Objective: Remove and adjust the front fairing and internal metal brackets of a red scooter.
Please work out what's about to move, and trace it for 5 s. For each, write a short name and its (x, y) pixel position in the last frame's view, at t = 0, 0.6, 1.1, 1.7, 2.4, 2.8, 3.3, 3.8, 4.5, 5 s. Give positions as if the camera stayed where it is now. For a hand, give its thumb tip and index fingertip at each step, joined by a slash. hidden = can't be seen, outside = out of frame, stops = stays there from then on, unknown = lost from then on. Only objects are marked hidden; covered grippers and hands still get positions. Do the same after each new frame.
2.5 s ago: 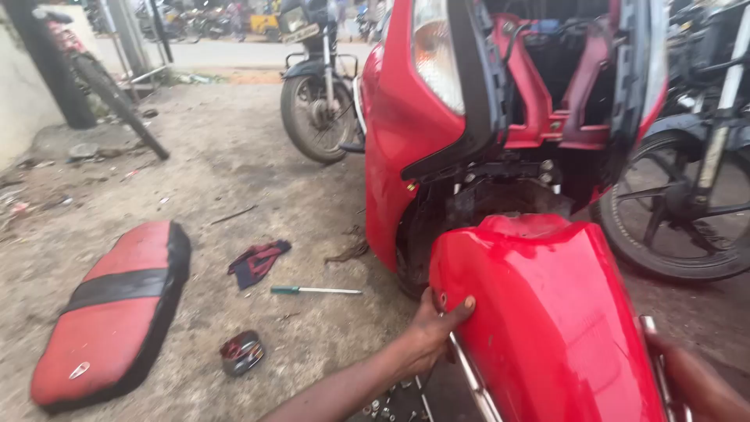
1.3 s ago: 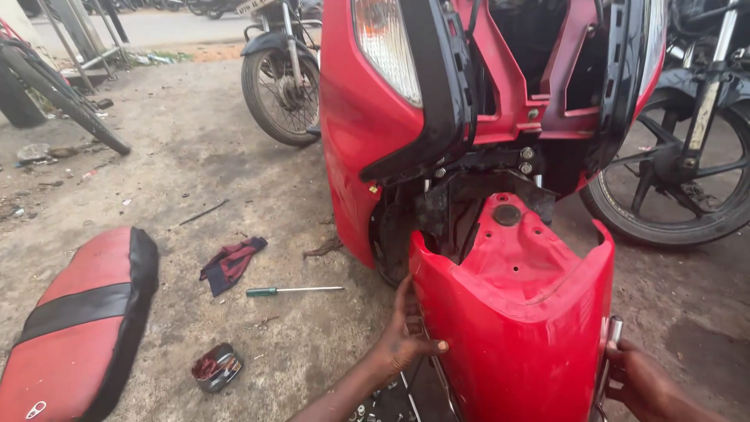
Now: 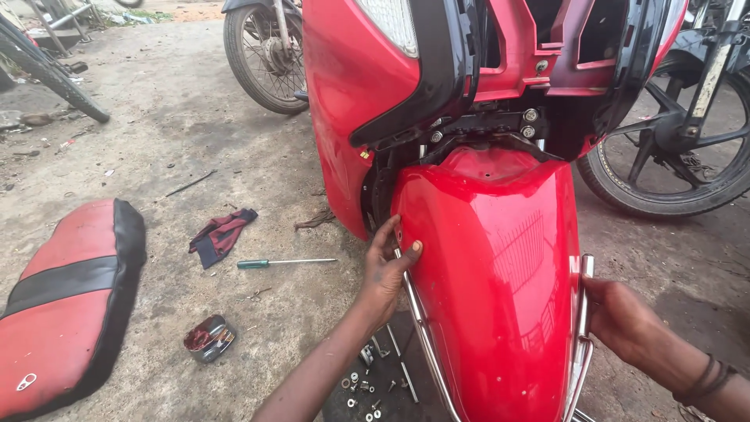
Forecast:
red scooter front fender with chrome trim: (492, 281) (494, 282) (502, 277) (502, 284) (500, 276) (514, 275) (525, 284) (522, 318) (503, 265) (500, 262)
left hand: (422, 245)/(400, 216) (418, 235)/(400, 214) (422, 234)/(402, 214) (423, 235)/(407, 221) (417, 236)/(399, 231) (424, 243)/(405, 233) (387, 243)/(410, 237) (395, 266)/(418, 276) (418, 233)/(401, 223) (406, 212)/(406, 224)
right hand: (586, 279)/(563, 281) (590, 279)/(570, 281) (598, 277)/(577, 277) (599, 272)/(578, 276) (603, 261)/(573, 270) (623, 266)/(593, 274) (652, 269)/(612, 268) (634, 289)/(609, 309) (597, 253)/(565, 267) (597, 265)/(575, 266)

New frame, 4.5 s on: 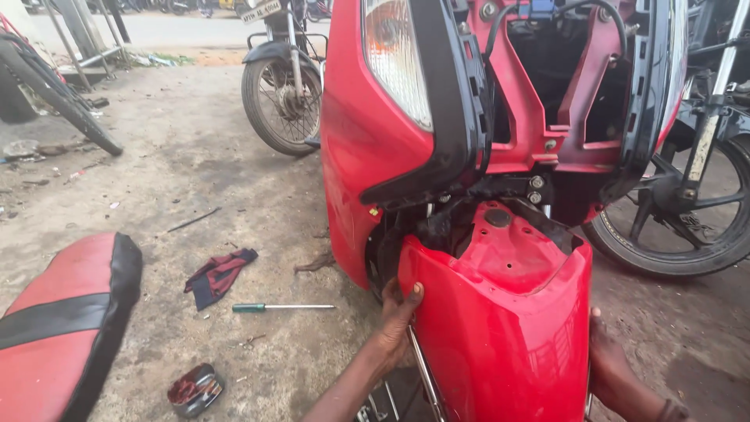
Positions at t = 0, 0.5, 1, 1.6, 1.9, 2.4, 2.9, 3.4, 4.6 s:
red scooter front fender with chrome trim: (502, 322) (499, 320) (500, 325) (499, 322) (497, 317) (489, 314) (481, 317) (476, 325) (488, 332)
left hand: (416, 288)/(398, 273) (405, 266)/(404, 275) (401, 259)/(403, 280) (400, 270)/(419, 279) (421, 326)/(433, 322) (406, 312)/(422, 318) (377, 308)/(424, 317) (376, 303)/(409, 322) (385, 315)/(415, 327)
right hand: (596, 312)/(563, 325) (596, 325)/(574, 325) (605, 331)/(587, 328) (596, 320)/(581, 320) (602, 317)/(577, 318) (599, 324)/(575, 330) (601, 294)/(611, 249) (425, 233)/(425, 211) (581, 311)/(555, 316)

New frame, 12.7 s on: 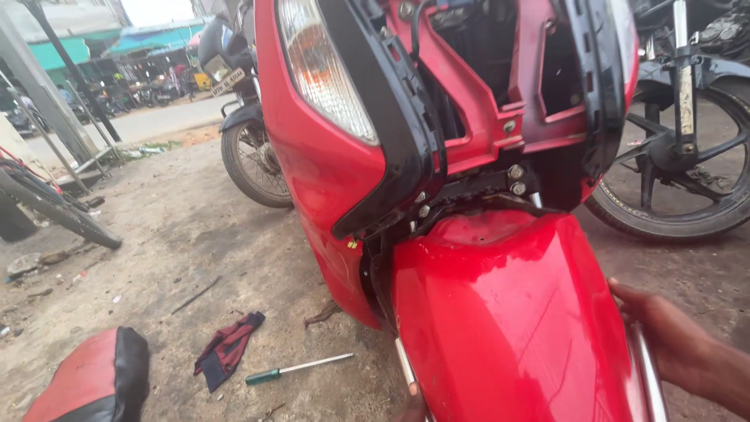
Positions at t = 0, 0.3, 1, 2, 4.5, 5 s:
red scooter front fender with chrome trim: (510, 322) (512, 326) (523, 352) (530, 354) (535, 388) outside
right hand: (611, 289)/(584, 306) (611, 287)/(588, 311) (630, 290)/(617, 311) (641, 292)/(632, 320) (648, 350)/(613, 359) outside

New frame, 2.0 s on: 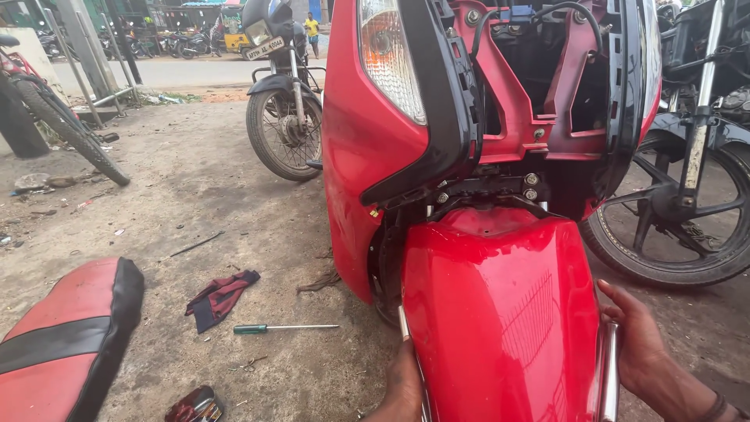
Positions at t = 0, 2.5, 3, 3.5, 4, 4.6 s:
red scooter front fender with chrome trim: (502, 316) (500, 349) (476, 415) (390, 403) outside outside
left hand: (412, 331)/(453, 332) (406, 399)/(441, 403) (361, 405)/(375, 409) (290, 406)/(302, 397) outside outside
right hand: (602, 283)/(591, 306) (599, 335)/(570, 341) outside unknown

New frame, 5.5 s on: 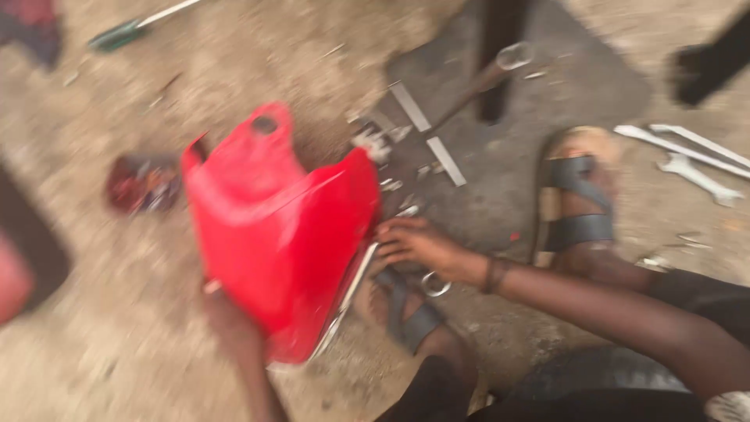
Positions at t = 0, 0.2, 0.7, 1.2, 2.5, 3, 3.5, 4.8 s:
red scooter front fender with chrome trim: (285, 234) (282, 228) (275, 223) (268, 230) (274, 227) (315, 202) stops
left hand: (215, 282)/(214, 269) (223, 292)/(201, 281) (222, 301)/(199, 293) (218, 307)/(196, 298) (249, 291)/(206, 286) (240, 233)/(220, 197) (579, 198)/(579, 176) unknown
right hand: (389, 228)/(380, 232) (386, 232)/(375, 235) (398, 218)/(386, 223) (491, 98)/(485, 96) (659, 279)/(631, 266) unknown

